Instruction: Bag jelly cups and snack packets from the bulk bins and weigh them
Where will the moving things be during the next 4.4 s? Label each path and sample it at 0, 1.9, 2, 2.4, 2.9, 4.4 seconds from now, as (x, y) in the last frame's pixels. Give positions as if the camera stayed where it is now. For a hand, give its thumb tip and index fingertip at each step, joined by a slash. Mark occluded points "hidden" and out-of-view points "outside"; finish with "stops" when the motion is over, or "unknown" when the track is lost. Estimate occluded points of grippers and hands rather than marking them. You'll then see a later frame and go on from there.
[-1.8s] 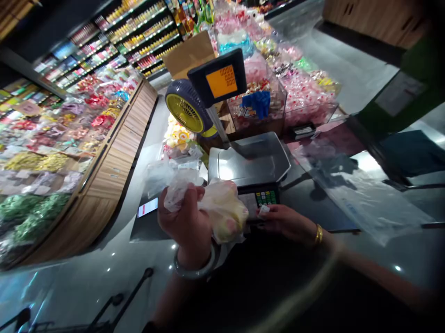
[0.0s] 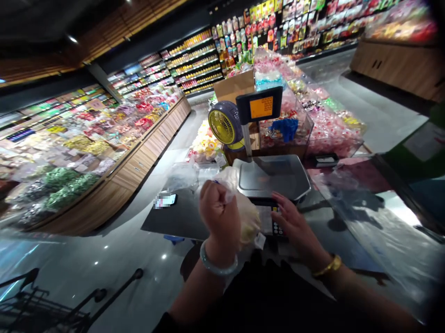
clear bag of yellow jelly cups: (242, 213) outside outside outside outside outside
left hand: (225, 190)/(225, 204) outside outside outside outside outside

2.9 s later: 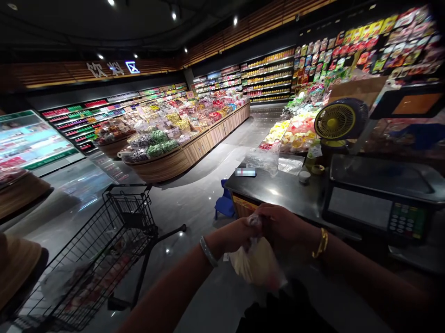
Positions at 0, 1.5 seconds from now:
clear bag of yellow jelly cups: (256, 261) (198, 270)
left hand: (265, 227)/(258, 236) (193, 241)/(195, 241)
right hand: (259, 222)/(253, 222) (191, 231)/(196, 240)

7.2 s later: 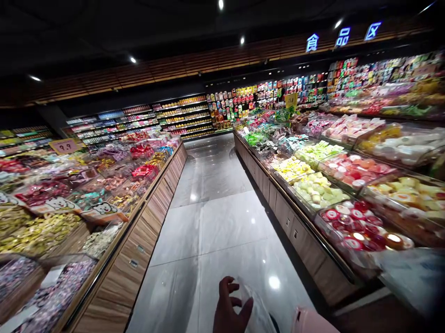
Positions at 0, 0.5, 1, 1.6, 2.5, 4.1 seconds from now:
clear plastic bag: (256, 312) (248, 217) (245, 182) (242, 150) (245, 136) (269, 133)

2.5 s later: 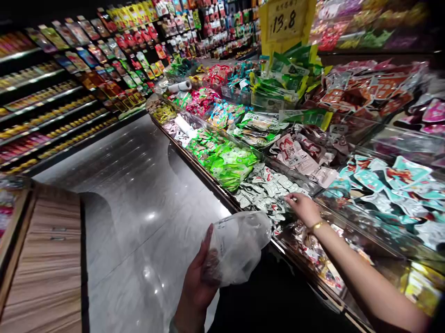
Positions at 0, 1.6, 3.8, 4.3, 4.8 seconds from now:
clear plastic bag: (236, 246) (408, 271) (394, 250) (382, 247) (385, 248)
teal snack packet: hidden hidden hidden (413, 167) outside
left hand: (209, 242)/(212, 228) (403, 240)/(425, 238) (361, 233)/(342, 219) (359, 240)/(335, 225) (360, 241)/(340, 225)
right hand: (283, 199)/(285, 201) (405, 252)/(380, 247) (412, 213)/(403, 219) (396, 173)/(402, 169) outside

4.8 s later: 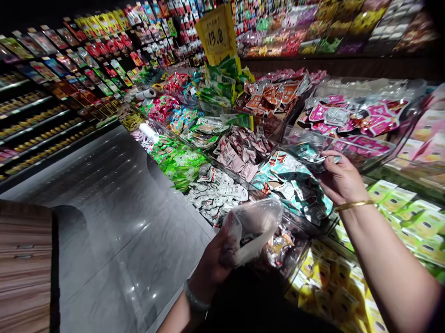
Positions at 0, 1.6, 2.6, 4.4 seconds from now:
right hand: (322, 160)/(320, 157) (279, 179)/(278, 166) (250, 231)/(245, 225) (277, 220)/(270, 207)

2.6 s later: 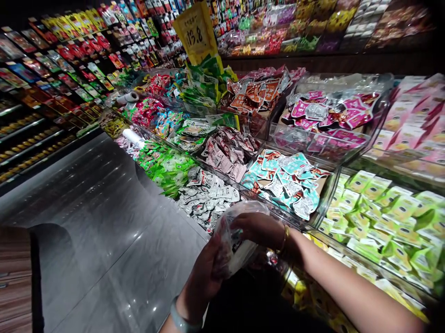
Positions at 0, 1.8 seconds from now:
right hand: (239, 234)/(233, 229) (264, 221)/(257, 208)

